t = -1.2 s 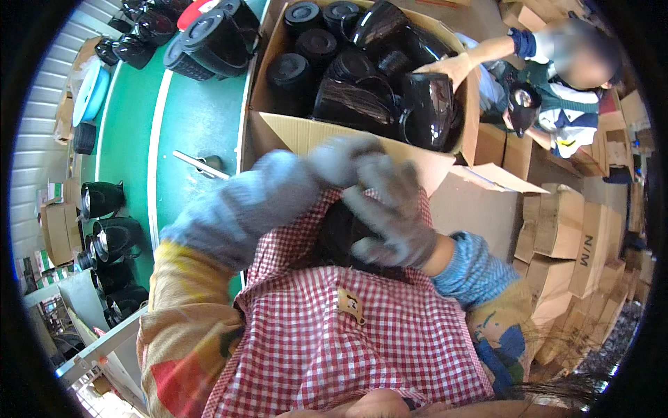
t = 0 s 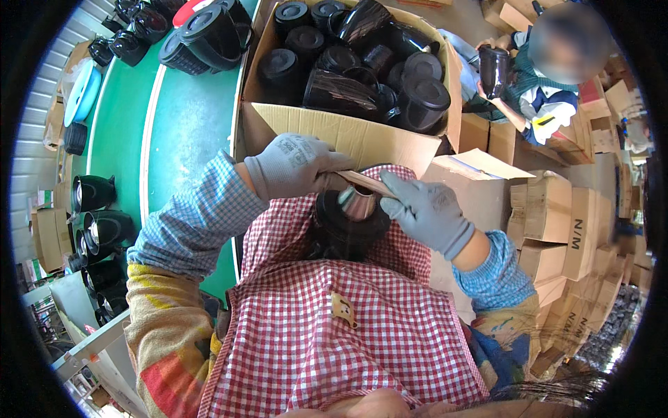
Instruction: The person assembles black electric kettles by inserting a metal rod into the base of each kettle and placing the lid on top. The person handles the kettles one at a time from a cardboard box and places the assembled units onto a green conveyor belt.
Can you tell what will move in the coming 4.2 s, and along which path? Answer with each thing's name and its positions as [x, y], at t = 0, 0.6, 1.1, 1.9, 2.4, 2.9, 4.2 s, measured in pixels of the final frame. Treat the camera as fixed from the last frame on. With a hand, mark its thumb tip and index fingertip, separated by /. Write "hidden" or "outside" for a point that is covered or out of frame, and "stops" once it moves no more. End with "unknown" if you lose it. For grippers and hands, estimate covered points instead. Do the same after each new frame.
metal T-handle tool: [361, 190] [354, 179] [349, 171] [364, 179] [365, 176] [367, 165] [224, 120]
black kettle with spout: [349, 224] [349, 224] [349, 224] [349, 224] [349, 224] [349, 224] [117, 133]
left hand: [342, 186]/[346, 167] [377, 160]/[374, 154] [396, 257]/[400, 237] [353, 189]/[348, 179] [346, 178]/[338, 180] [385, 162]/[377, 166] [125, 156]/[129, 149]
right hand: [383, 206]/[383, 176] [338, 235]/[312, 167] [398, 128]/[328, 125] [360, 195]/[371, 180] [380, 192]/[356, 145] [334, 202]/[324, 154] [252, 129]/[228, 110]

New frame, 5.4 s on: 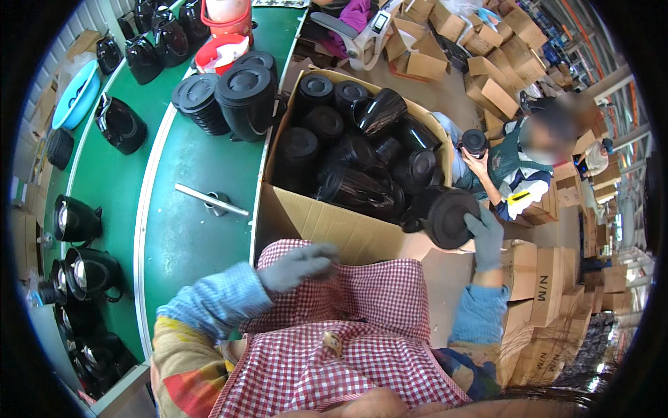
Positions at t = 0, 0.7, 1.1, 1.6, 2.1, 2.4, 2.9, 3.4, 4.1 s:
black kettle with spout: [447, 217] [116, 186] [112, 153] [109, 125] [80, 151] stops
black kettle with spout: [357, 191] [357, 191] [364, 195] [357, 212] [251, 305] [227, 265] [104, 163] [110, 136] [110, 136]
open black kettle body with silver liner: [76, 219] [76, 219] [76, 219] [76, 219] [76, 219] [76, 219] [76, 219] [76, 219] [89, 179]
left hand: [322, 256]/[333, 249] [116, 220]/[112, 208] [120, 164]/[118, 164] [135, 126]/[123, 126] [285, 304]/[285, 272] [214, 279]/[216, 257] [116, 167]/[115, 170] [99, 155]/[84, 156] [95, 206]/[89, 163]
right hand: [463, 217]/[465, 202] [389, 182]/[390, 165] [403, 188]/[401, 183] [409, 203]/[406, 184] [278, 307]/[260, 293] [369, 198]/[350, 162] [383, 258]/[379, 248] [382, 265]/[379, 254] [374, 277]/[372, 256]

